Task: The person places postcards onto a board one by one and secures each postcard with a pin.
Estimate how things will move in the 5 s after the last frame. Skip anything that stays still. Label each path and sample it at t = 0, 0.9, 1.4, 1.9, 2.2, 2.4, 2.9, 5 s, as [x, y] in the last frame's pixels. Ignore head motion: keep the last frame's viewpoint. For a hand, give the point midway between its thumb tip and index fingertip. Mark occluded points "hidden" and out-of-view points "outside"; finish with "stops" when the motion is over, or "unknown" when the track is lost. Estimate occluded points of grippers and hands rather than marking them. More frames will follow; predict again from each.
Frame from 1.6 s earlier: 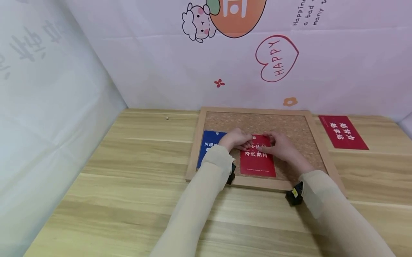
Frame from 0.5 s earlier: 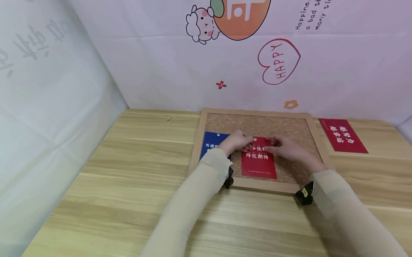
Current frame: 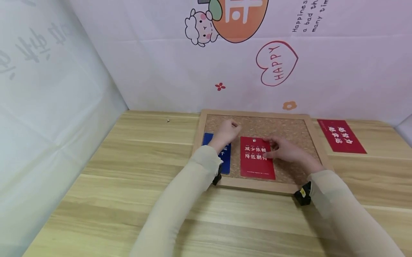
left hand: [244, 127] [205, 122] [201, 127] [206, 127] [208, 128] stops

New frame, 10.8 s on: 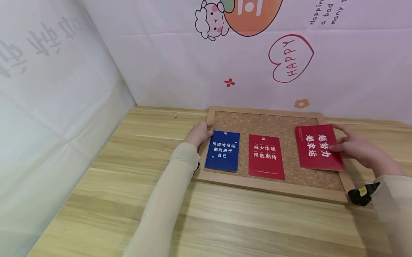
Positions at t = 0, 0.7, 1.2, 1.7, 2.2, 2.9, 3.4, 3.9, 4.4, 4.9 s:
red postcard with large white lettering: [319, 147] [315, 155] [311, 157] [312, 160] stops
right hand: [336, 136] [329, 141] [325, 143] [323, 145] [321, 148] [319, 147] [317, 149] [315, 151] stops

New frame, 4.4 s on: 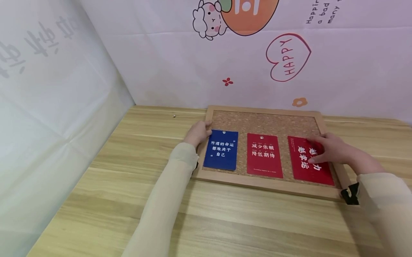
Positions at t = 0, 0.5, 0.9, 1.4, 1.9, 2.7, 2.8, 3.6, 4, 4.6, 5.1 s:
left hand: [216, 125] [216, 126] [216, 125] [216, 124] [213, 123] [182, 116] [179, 117] [179, 119] [179, 119] [181, 119] [182, 121]

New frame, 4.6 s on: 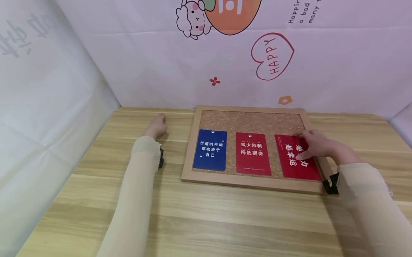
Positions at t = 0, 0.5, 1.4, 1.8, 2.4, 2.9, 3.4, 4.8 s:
small metal pushpin: hidden hidden [174, 118] [190, 110] [223, 110] [247, 117] [268, 127] [289, 137]
left hand: [168, 120] [170, 122] [177, 119] [194, 112] [227, 112] [250, 118] [271, 124] [293, 135]

